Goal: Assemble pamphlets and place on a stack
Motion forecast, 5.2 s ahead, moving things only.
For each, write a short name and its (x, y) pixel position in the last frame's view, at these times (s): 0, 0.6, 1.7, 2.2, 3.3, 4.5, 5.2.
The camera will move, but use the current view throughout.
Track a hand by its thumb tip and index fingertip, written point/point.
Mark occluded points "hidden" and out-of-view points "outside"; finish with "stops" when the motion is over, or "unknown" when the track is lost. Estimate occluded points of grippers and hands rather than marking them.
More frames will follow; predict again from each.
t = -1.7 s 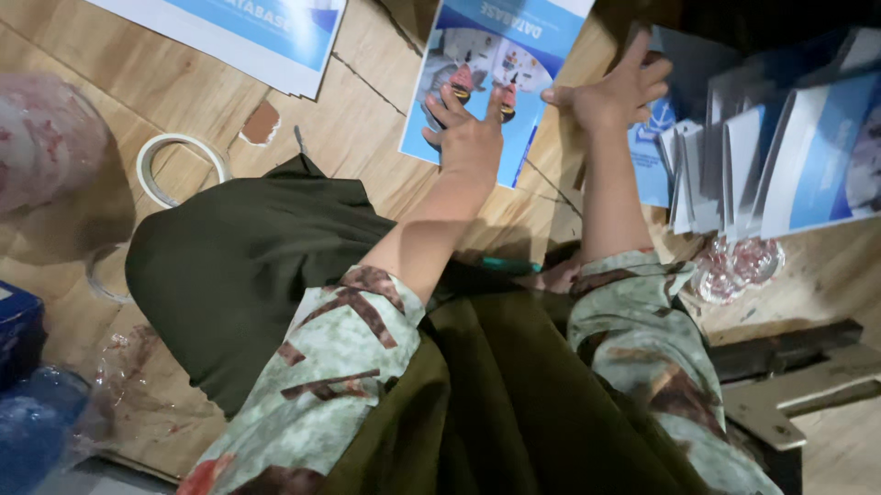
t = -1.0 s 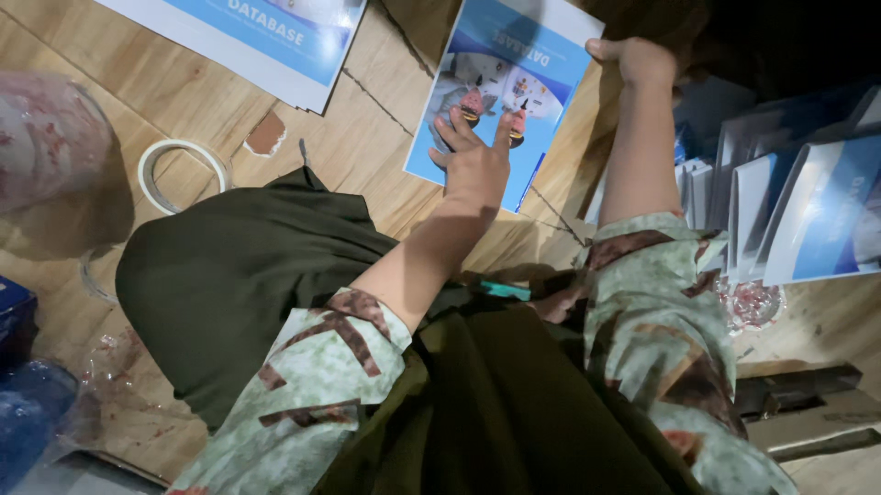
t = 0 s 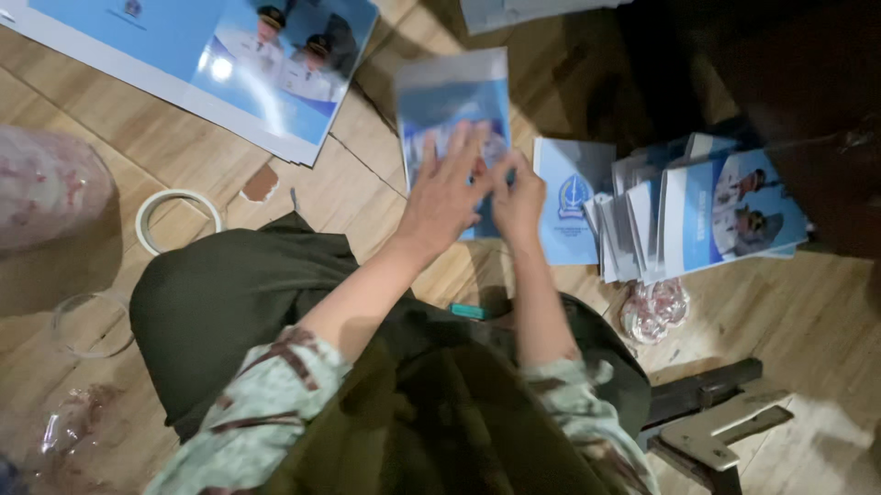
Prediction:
blue DATABASE pamphlet cover: (454, 138) (455, 43) (465, 19) (468, 66) (348, 26) (434, 133) (577, 410)
light blue booklet with crest: (537, 11) (537, 11) (537, 11) (537, 11) outside (698, 256) (645, 338)
left hand: (481, 215)/(501, 165) (365, 33)/(380, 34) (399, 43)/outside (410, 53)/(417, 45) outside (354, 82)/(391, 82) (474, 426)/(500, 367)
right hand: (488, 178)/(498, 170) outside (494, 88)/(516, 68) (512, 105)/(519, 93) (483, 15)/(496, 4) (747, 316)/(787, 290) (588, 443)/(638, 436)

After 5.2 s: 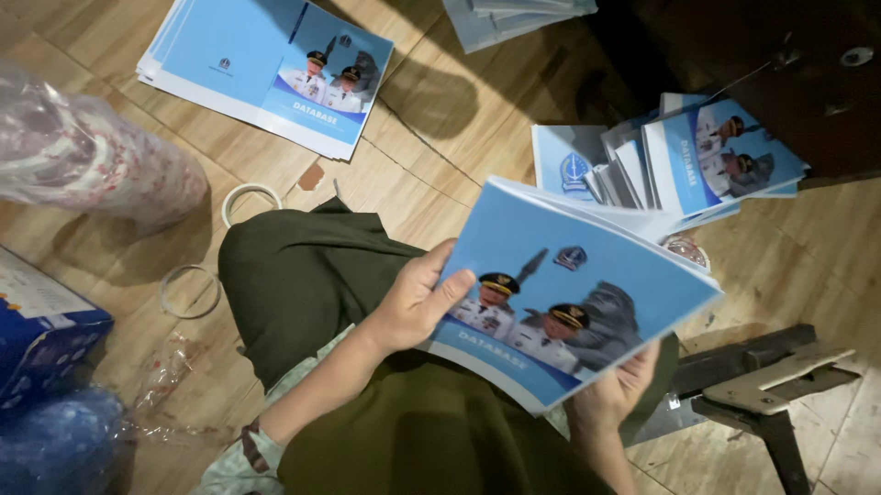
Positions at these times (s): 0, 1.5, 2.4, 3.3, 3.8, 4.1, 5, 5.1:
blue DATABASE pamphlet cover: (564, 296) (619, 340) (548, 350) (533, 378) (477, 301) (507, 333) (722, 164) (722, 164)
light blue booklet with crest: (606, 220) (652, 284) (639, 269) hidden hidden hidden hidden hidden
left hand: (468, 280)/(490, 250) (488, 346)/(505, 300) (504, 343)/(486, 363) (517, 360)/(538, 354) (529, 366)/(535, 357) (512, 358)/(518, 351) (452, 178)/(447, 165) (448, 168)/(443, 152)
right hand: (593, 352)/(634, 334) (633, 376)/(681, 362) (663, 350)/(677, 291) (687, 369)/(680, 359) (673, 375)/(673, 376) (671, 369)/(694, 351) (749, 191)/(767, 196) (742, 212)/(759, 218)

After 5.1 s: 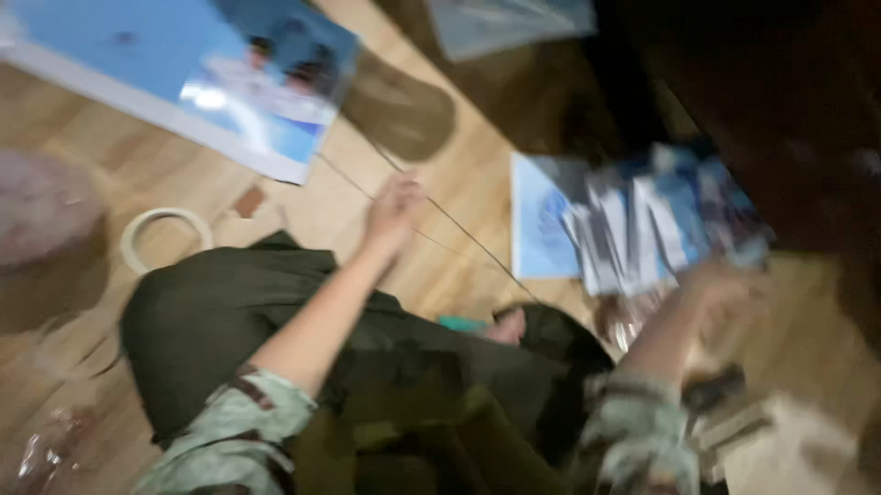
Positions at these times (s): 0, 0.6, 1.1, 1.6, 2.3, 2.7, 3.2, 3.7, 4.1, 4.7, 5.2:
blue DATABASE pamphlet cover: (186, 69) (260, 63) (456, 173) (492, 254) (469, 317) (461, 339) (463, 346) (453, 344) (471, 331) (468, 327) (465, 313)
left hand: (418, 197)/(412, 174) (319, 128)/(323, 99) (348, 140)/(247, 65) (437, 253)/(394, 263) (457, 269)/(440, 269) (445, 268)/(433, 276) (457, 274)/(445, 274) (448, 269)/(433, 273) (432, 251)/(425, 255) (438, 249)/(432, 252) (422, 230)/(416, 239)
right hand: (708, 265)/(722, 273) (441, 119)/(451, 115) (583, 140)/(585, 123) (443, 275)/(466, 193) (482, 279)/(494, 259) (481, 277)/(492, 265) (480, 269)/(491, 260) (476, 259)/(488, 258) (484, 277)/(486, 250) (470, 248)/(480, 237) (490, 279)/(494, 246)

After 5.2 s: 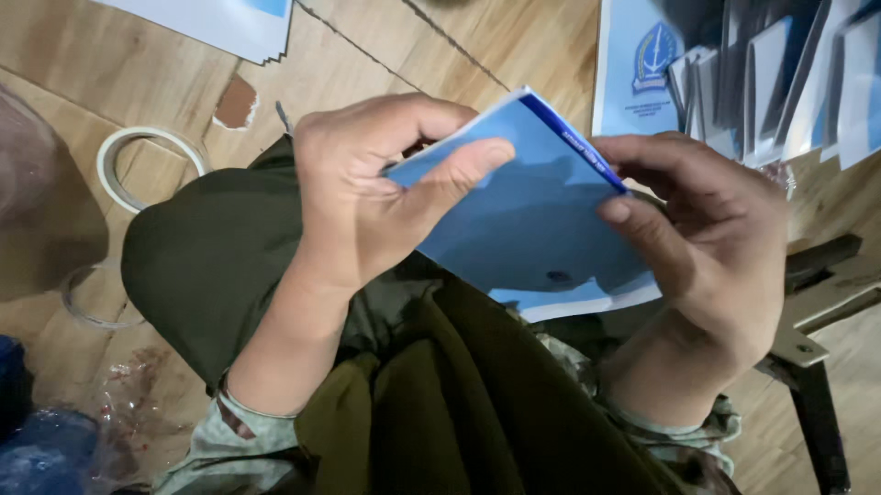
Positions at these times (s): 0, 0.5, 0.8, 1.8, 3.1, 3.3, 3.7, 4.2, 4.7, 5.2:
blue DATABASE pamphlet cover: (530, 213) (531, 197) (530, 222) (636, 348) (698, 484) (689, 463) (682, 453) (693, 476) (686, 479) (649, 445)
left hand: (507, 155)/(491, 165) (520, 161)/(504, 152) (547, 187)/(520, 193) (641, 367)/(618, 325) (650, 493)/(661, 491) (647, 481)/(646, 469) (646, 471)/(622, 451) (659, 484)/(640, 472) (673, 487)/(619, 478) (649, 437)/(570, 461)
right hand: (605, 209)/(608, 151) (584, 184)/(602, 182) (573, 190)/(580, 172) (687, 362)/(698, 314) outside/(815, 415) (792, 471)/(794, 422) (782, 443)/(788, 423) (791, 461)/(798, 458) (774, 464)/(769, 459) (714, 416)/(719, 413)

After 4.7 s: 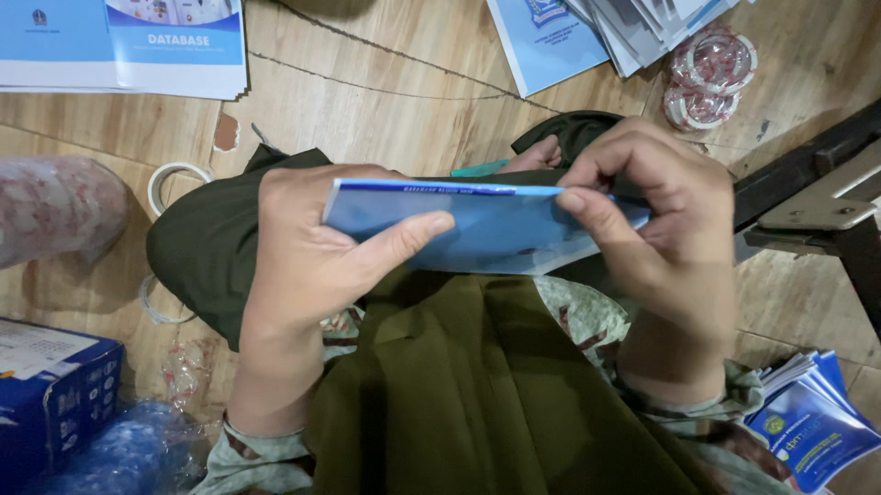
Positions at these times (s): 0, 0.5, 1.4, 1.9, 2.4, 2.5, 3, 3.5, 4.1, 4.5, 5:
blue DATABASE pamphlet cover: (482, 227) (464, 220) (390, 44) (387, 53) (389, 60) (389, 61) (387, 60) (392, 55) (391, 32) (394, 28) (390, 35)
left hand: (452, 222)/(415, 231) (449, 206)/(382, 233) (354, 82)/(337, 78) (360, 89)/(340, 94) (357, 89)/(336, 87) (358, 89)/(332, 91) (356, 90)/(331, 87) (424, 103)/(389, 34) (412, 90)/(399, 47) (410, 93)/(403, 51) (400, 105)/(401, 52)
right hand: (562, 197)/(575, 204) (521, 186)/(534, 188) (442, 92)/(453, 74) (432, 96)/(438, 76) (430, 96)/(438, 78) (427, 94)/(436, 77) (424, 93)/(434, 76) (434, 105)/(466, 90) (445, 4)/outside outside (454, 33)/(452, 21)

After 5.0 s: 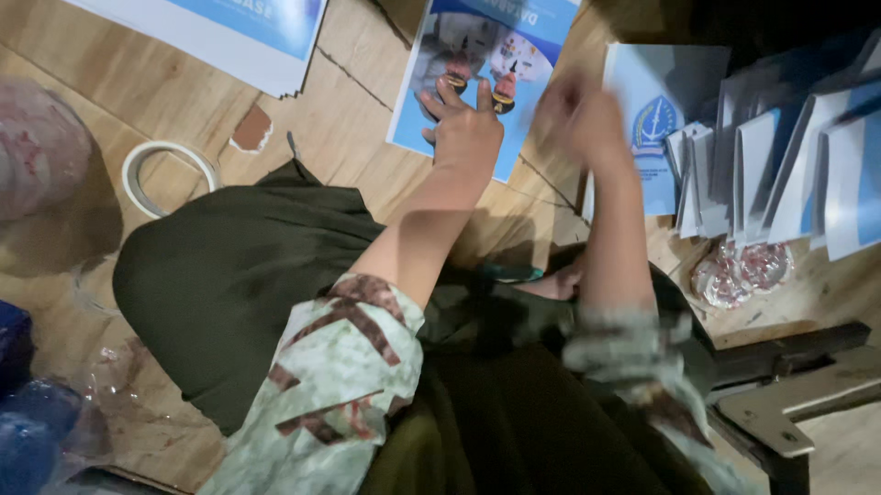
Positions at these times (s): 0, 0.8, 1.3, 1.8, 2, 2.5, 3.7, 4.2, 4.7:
blue DATABASE pamphlet cover: (482, 66) (489, 61) (487, 61) (489, 72) (483, 79) (486, 70) (468, 90) stops
small teal creasing tool: (512, 272) (516, 157) outside (502, 203) (498, 249) (514, 249) stops
left hand: (459, 144)/(484, 88) (474, 131)/(487, 79) (487, 133)/(489, 81) (480, 127)/(493, 77) (481, 162)/(486, 83) (421, 103)/(403, 86) (415, 105)/(390, 112) (404, 105)/(385, 108) (405, 107)/(385, 110)
right hand: (557, 117)/(562, 105) (528, 162)/(521, 139) outside (505, 215)/(502, 192) (501, 237)/(500, 220) (529, 156)/(532, 143) (503, 173)/(510, 144) (491, 173)/(501, 145) (493, 173)/(502, 146)

